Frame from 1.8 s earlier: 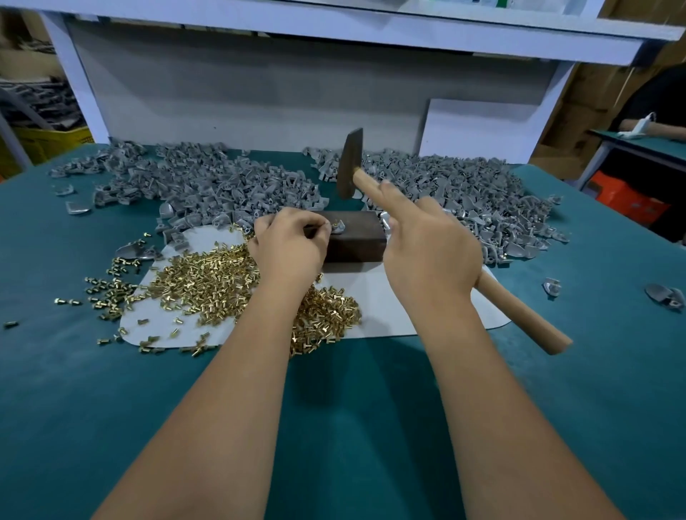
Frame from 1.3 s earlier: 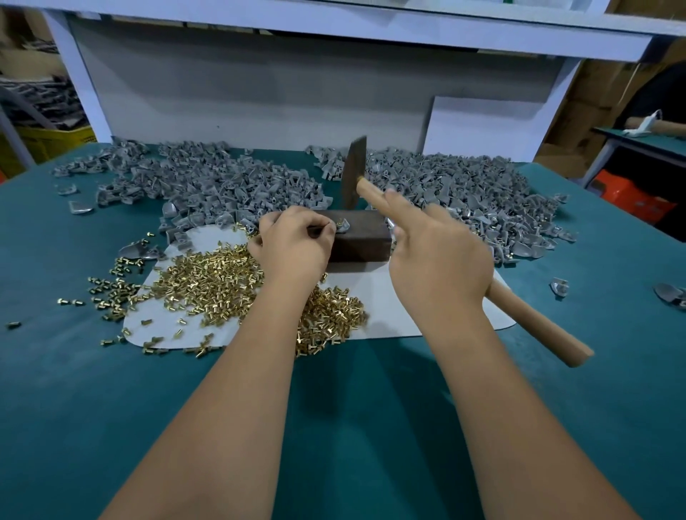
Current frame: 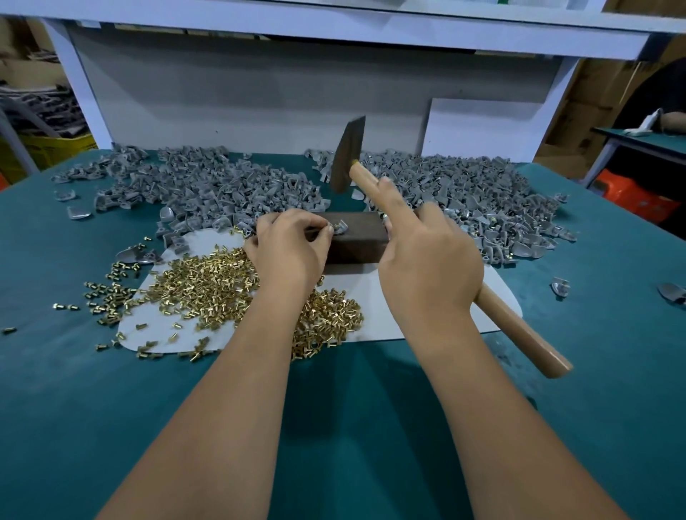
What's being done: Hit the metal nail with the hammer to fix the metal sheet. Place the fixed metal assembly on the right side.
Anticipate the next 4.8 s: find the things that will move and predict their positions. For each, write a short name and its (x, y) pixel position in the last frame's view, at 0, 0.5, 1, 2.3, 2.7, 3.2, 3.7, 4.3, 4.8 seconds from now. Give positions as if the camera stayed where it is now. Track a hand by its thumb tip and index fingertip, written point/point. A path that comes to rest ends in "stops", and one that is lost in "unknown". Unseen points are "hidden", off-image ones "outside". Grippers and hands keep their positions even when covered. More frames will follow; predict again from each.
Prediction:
wooden-handled hammer: (439, 251) (437, 262) (441, 272) (443, 273) (473, 277) (474, 298) (473, 304) stops
small gray metal sheet: (340, 227) (340, 227) (339, 229) (338, 228) (339, 220) (349, 224) (390, 219) hidden hidden
left hand: (328, 222)/(327, 224) (328, 221)/(327, 224) (327, 221)/(328, 224) (330, 222)/(332, 225) (330, 217)/(335, 226) (343, 221)/(345, 227) (364, 236)/(367, 223) (267, 214)/(277, 199) (211, 258)/(226, 253)
right hand: (400, 239)/(390, 185) (395, 237)/(387, 185) (389, 241)/(378, 189) (401, 239)/(387, 190) (442, 244)/(442, 211) (437, 247)/(441, 241) (396, 217)/(385, 203) (307, 250)/(298, 246) (248, 310)/(243, 282)

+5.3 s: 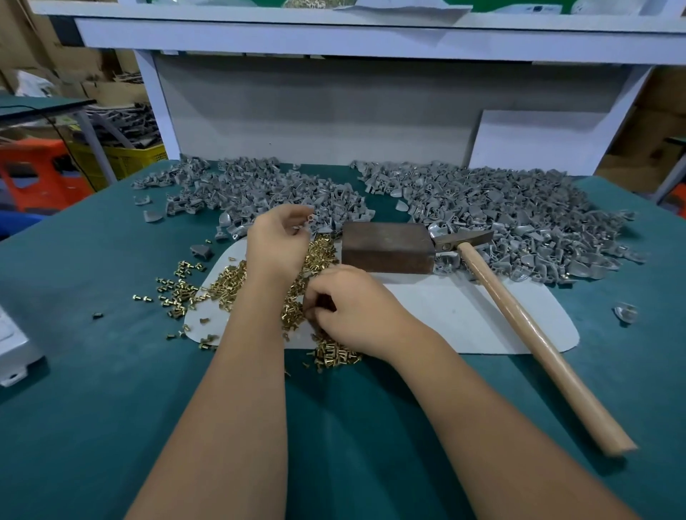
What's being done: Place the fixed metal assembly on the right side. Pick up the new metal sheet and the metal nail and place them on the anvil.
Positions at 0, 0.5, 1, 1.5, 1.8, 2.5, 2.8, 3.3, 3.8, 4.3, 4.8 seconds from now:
small gray metal sheet: (309, 218) (351, 228) (371, 240) (371, 236) (372, 241) (383, 243) stops
small brass nail: hidden (347, 276) (383, 250) (395, 248) (397, 248) (400, 248) (402, 242) (398, 237) (396, 234) (391, 229) (384, 235)
left hand: (303, 231)/(313, 211) (351, 234)/(357, 214) (365, 239)/(374, 229) (362, 223)/(367, 203) (380, 246)/(381, 215) (379, 239)/(381, 219) (385, 240)/(391, 223) (394, 235)/(396, 230) (390, 228)/(395, 230) (371, 233)/(376, 212) (378, 232)/(380, 230)
right hand: (315, 310)/(306, 316) (345, 284)/(347, 275) (390, 258)/(379, 249) (400, 247)/(398, 232) (400, 248)/(400, 233) (404, 248)/(404, 232) (401, 241)/(407, 228) (417, 227)/(410, 230) (402, 237)/(399, 230) (398, 222)/(394, 226) (387, 228)/(383, 232)

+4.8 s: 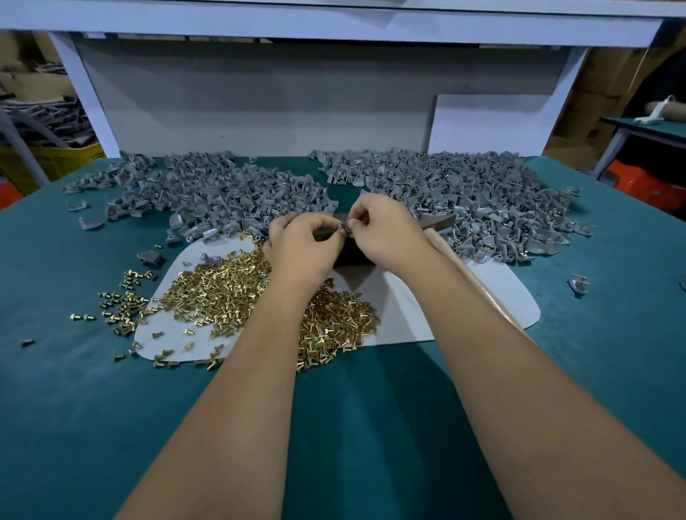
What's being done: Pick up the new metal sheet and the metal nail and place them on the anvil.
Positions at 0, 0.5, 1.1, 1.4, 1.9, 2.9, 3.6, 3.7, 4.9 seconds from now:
small brass nail: (348, 226) (348, 228) hidden hidden hidden (347, 225) (358, 212) (359, 211) hidden
right hand: (351, 218)/(346, 223) (350, 219)/(348, 225) (350, 223)/(350, 214) (354, 222)/(350, 220) (353, 220)/(350, 217) (353, 219)/(349, 228) (365, 210)/(353, 215) (368, 205)/(356, 209) (350, 220)/(349, 227)

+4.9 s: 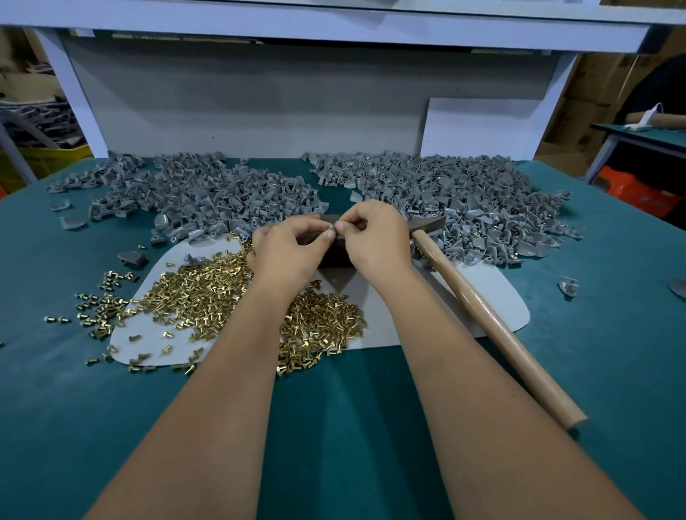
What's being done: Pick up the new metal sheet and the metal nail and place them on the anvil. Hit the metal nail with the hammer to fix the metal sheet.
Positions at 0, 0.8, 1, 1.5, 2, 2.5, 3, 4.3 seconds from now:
wooden-handled hammer: (477, 309) (477, 309) (477, 309) (485, 303) (467, 254) (461, 260) (452, 272) (453, 256)
right hand: (339, 220)/(337, 228) (354, 214)/(342, 221) (363, 221)/(352, 218) (441, 263)/(430, 259) (415, 217)/(401, 177) (413, 226)/(395, 174) (401, 238)/(381, 185) (412, 236)/(405, 173)

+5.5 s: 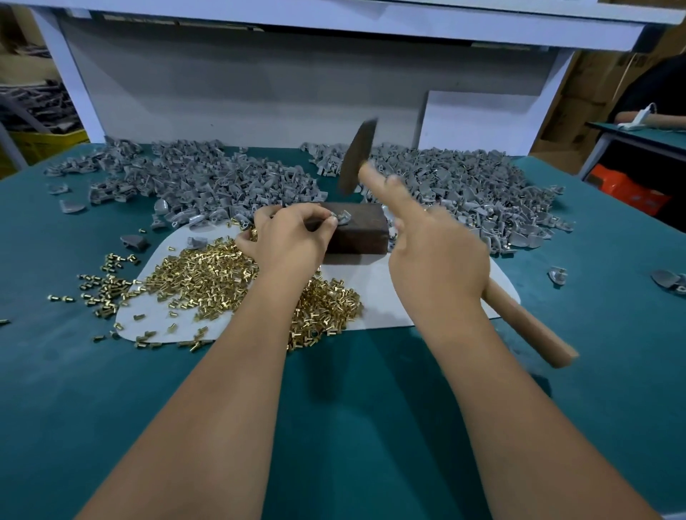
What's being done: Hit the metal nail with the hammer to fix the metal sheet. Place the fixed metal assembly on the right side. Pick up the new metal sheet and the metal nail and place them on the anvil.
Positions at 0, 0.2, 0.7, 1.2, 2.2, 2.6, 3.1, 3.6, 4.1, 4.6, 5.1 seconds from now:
wooden-handled hammer: (446, 249) (451, 253) (444, 246) (443, 256) (471, 283) stops
small gray metal sheet: (343, 218) (342, 217) (342, 217) (342, 217) (359, 224) hidden hidden hidden hidden hidden hidden
small gray metal sheet: hidden hidden hidden hidden hidden hidden hidden hidden hidden (284, 197) (331, 215)
small brass nail: hidden hidden hidden hidden hidden hidden hidden hidden hidden (293, 267) (355, 214)
left hand: (333, 212)/(332, 219) (333, 213)/(333, 221) (335, 214)/(335, 223) (335, 212)/(334, 216) (353, 220)/(356, 217) (345, 214)/(352, 214) (268, 224)/(287, 190) (248, 237)/(258, 216) (238, 236)/(256, 217) (281, 200)/(283, 186) (325, 208)/(330, 204)
right hand: (407, 226)/(396, 168) (414, 223)/(400, 168) (407, 224)/(392, 170) (404, 223)/(393, 176) (366, 221)/(365, 203) (422, 184)/(426, 161) (349, 217)/(341, 199) (270, 286)/(276, 263) (289, 289)/(268, 282) (302, 267)/(286, 266) (355, 215)/(359, 206)

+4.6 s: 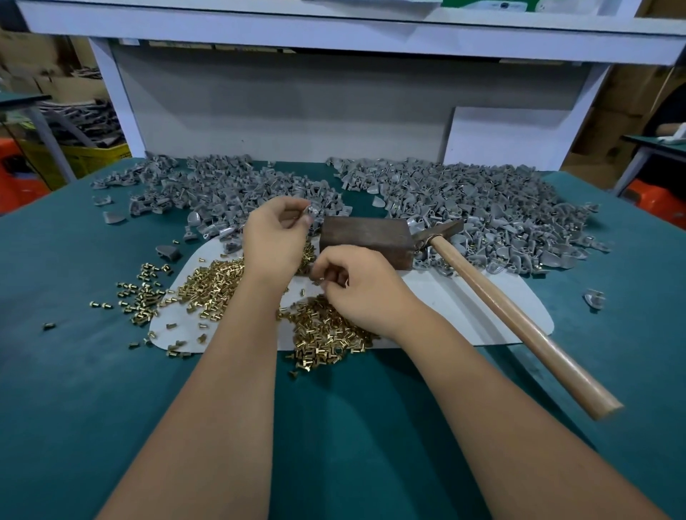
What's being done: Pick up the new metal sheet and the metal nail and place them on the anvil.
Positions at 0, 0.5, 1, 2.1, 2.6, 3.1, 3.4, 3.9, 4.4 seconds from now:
small gray metal sheet: (311, 212) (356, 230) (353, 233) hidden (361, 230) (361, 230) (361, 230) (362, 234) (366, 234)
small brass nail: (318, 282) (381, 231) (382, 229) (370, 222) (389, 228) (389, 230) (393, 217) (400, 218) (373, 227)
left hand: (308, 215)/(311, 202) (351, 224)/(356, 220) (365, 233)/(373, 215) (364, 222)/(369, 213) (340, 232)/(350, 205) (342, 229)/(358, 206) (348, 224)/(358, 185) (351, 227)/(348, 198) (355, 229)/(361, 229)
right hand: (328, 282)/(312, 281) (381, 231)/(385, 223) (386, 231)/(387, 222) (379, 216)/(372, 223) (393, 223)/(389, 228) (394, 228)/(388, 227) (396, 217)/(391, 219) (403, 219)/(398, 222) (377, 220)/(371, 222)

